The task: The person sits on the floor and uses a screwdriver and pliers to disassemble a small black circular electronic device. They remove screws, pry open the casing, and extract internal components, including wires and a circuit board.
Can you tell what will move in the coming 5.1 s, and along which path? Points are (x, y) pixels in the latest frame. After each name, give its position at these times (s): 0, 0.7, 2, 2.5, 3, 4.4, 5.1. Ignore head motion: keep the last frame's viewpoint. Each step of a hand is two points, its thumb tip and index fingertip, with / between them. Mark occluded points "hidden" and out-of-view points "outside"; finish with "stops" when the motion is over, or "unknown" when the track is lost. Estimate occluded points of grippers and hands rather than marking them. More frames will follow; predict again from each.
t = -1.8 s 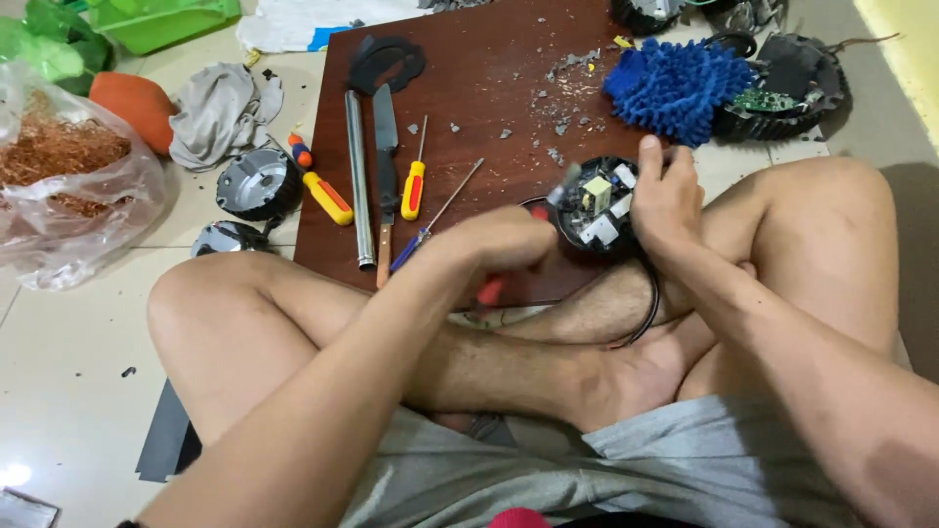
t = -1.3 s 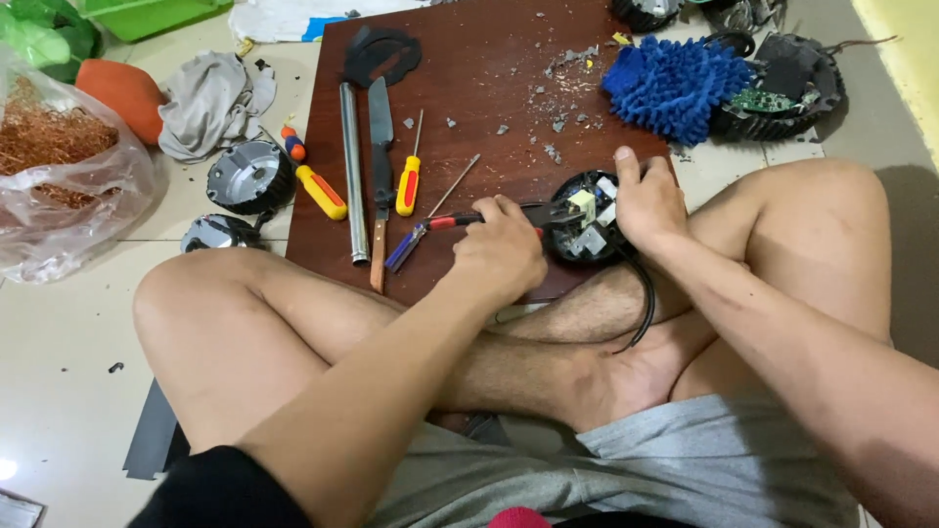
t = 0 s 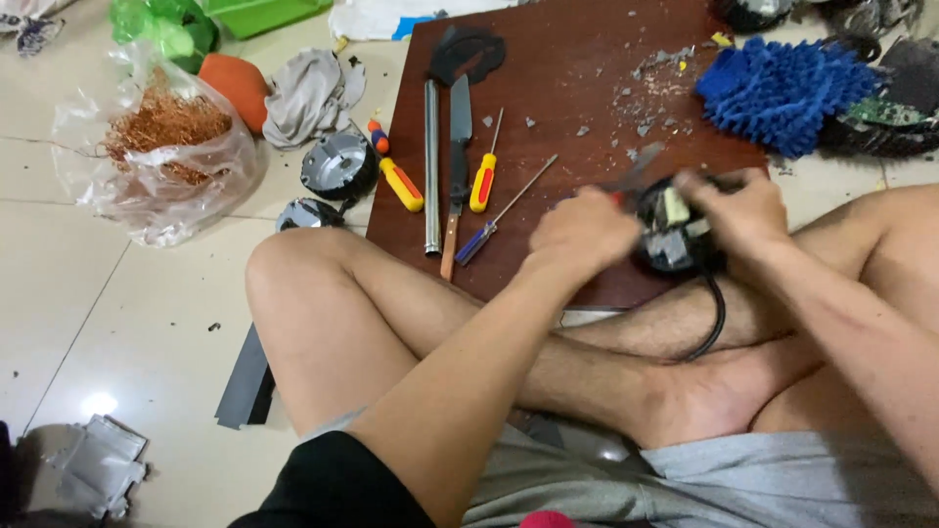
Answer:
red and black pliers: (609, 201) (509, 250) (509, 250) (509, 250) (515, 251) (538, 234) (542, 250)
black round electronic device with circuit board and wires: (679, 226) (646, 247) (623, 249) (624, 251) (636, 242) (630, 246) (627, 248)
left hand: (617, 222)/(590, 220) (637, 254)/(614, 234) (594, 237)/(598, 226) (621, 243)/(586, 239) (520, 295)/(474, 258) (550, 249)/(548, 201) (562, 248)/(545, 233)
right hand: (683, 184)/(721, 193) (655, 194)/(668, 209) (634, 191)/(644, 209) (628, 191)/(641, 213) (660, 181)/(679, 200) (623, 212)/(635, 200) (630, 186)/(652, 205)

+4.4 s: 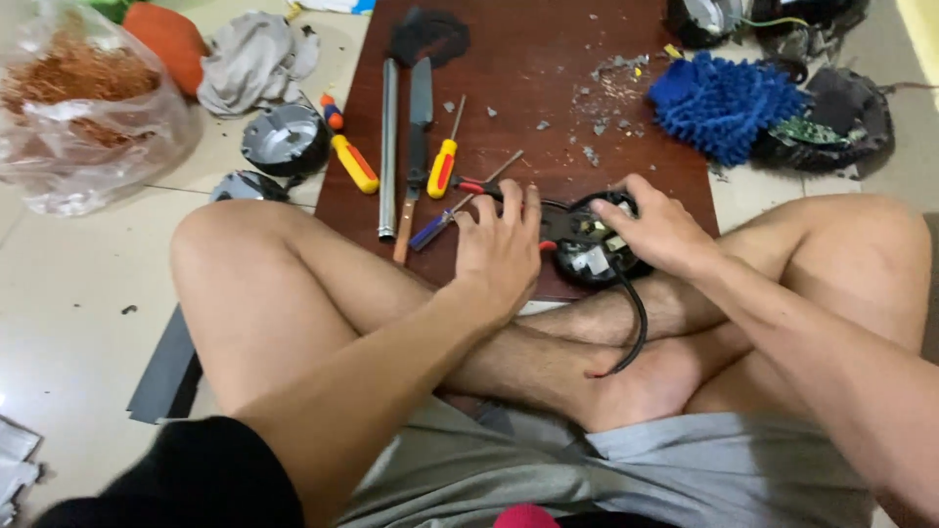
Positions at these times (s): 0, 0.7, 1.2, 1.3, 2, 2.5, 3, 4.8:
red and black pliers: (521, 217) (524, 234) (575, 246) (593, 243) (542, 196) (513, 200) (537, 219) (678, 225)
black round electronic device with circuit board and wires: (602, 239) (596, 242) (623, 220) (624, 216) (618, 224) (611, 239) (599, 250) (627, 207)
left hand: (528, 236)/(527, 189) (539, 236)/(523, 221) (602, 253)/(595, 268) (613, 245)/(604, 253) (542, 210)/(515, 192) (502, 221)/(505, 183) (536, 224)/(538, 188) (663, 212)/(690, 189)
right hand: (598, 205)/(609, 195) (605, 182)/(621, 202) (658, 160)/(648, 183) (662, 158)/(655, 181) (650, 159)/(650, 189) (601, 191)/(634, 211) (604, 199)/(619, 217) (768, 263)/(723, 210)

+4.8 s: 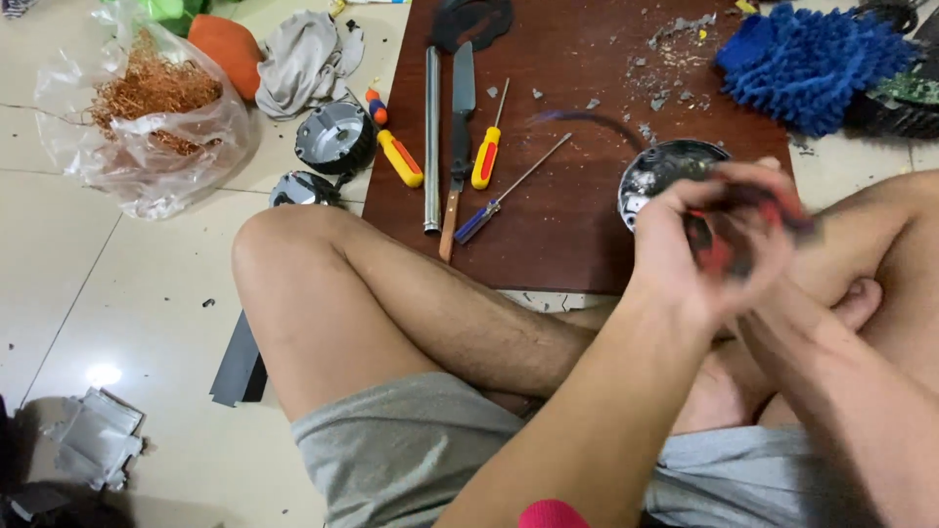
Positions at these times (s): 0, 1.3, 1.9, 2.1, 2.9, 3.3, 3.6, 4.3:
red and black pliers: (726, 217) (541, 196) (550, 177) (551, 180) (533, 194) (536, 219) (565, 275) (597, 261)
black round electronic device with circuit board and wires: (673, 189) (632, 219) (630, 231) (624, 235) (617, 235) (617, 240) (630, 233) (662, 222)
left hand: (713, 196)/(745, 169) (545, 212)/(548, 172) (559, 183)/(579, 139) (559, 188)/(578, 147) (558, 202)/(564, 184) (560, 239)/(535, 227) (588, 283)/(555, 305) (617, 278)/(612, 268)
right hand: (845, 247)/(789, 188) (637, 201)/(642, 162) (626, 236)/(653, 210) (619, 242)/(635, 213) (627, 207)/(645, 175) (621, 172)/(639, 208) (633, 167)/(651, 198) (673, 152)/(694, 170)

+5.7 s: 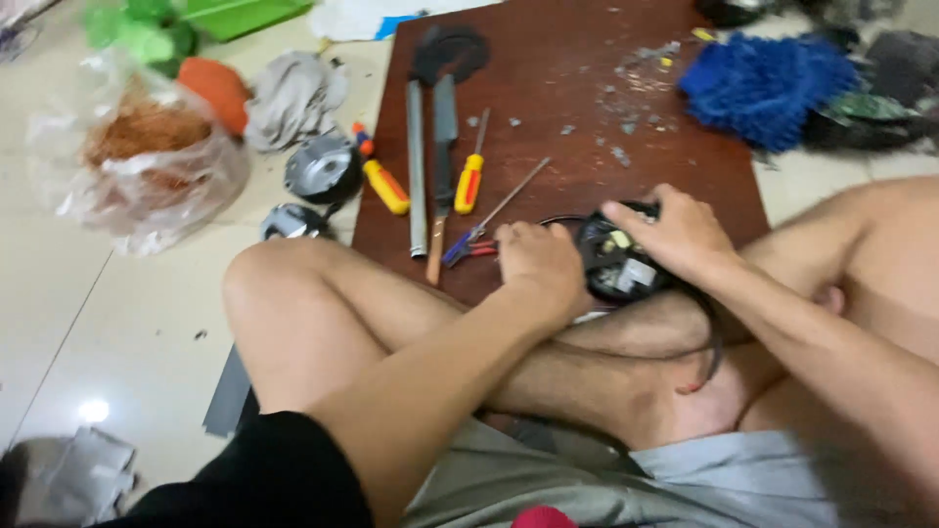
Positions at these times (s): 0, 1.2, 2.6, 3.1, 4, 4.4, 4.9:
red and black pliers: (536, 245) (535, 276) (508, 244) (523, 259) (500, 249) (536, 206) (543, 226)
black round electronic device with circuit board and wires: (625, 254) (611, 260) (610, 244) (610, 236) (633, 223) (624, 252) (621, 254)
left hand: (579, 290)/(547, 239) (546, 287)/(517, 274) (513, 269)/(511, 268) (517, 275)/(506, 268) (492, 246)/(480, 230) (531, 212)/(542, 189) (524, 252)/(565, 200)
right hand: (614, 205)/(645, 212) (610, 281)/(616, 244) (621, 251)/(629, 202) (610, 228)/(637, 215) (657, 177)/(659, 177) (635, 192)/(638, 208) (632, 198)/(634, 216)

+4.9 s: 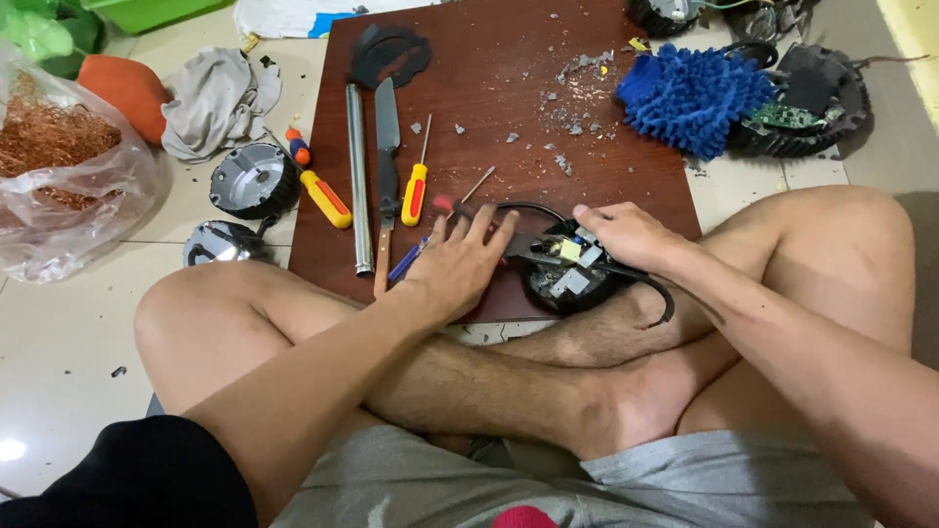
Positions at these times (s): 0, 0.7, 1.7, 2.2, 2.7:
red and black pliers: (491, 242) (498, 247) (509, 239) (484, 278) (485, 275)
black round electronic device with circuit board and wires: (569, 265) (574, 274) (591, 257) (565, 262) (562, 260)
left hand: (474, 268)/(512, 214) (508, 258)/(503, 242) (512, 252)/(491, 247) (478, 290)/(469, 270) (469, 285)/(470, 274)
right hand: (576, 211)/(581, 227) (589, 210)/(596, 227) (603, 196)/(622, 206) (551, 264)/(586, 218) (551, 236)/(582, 219)

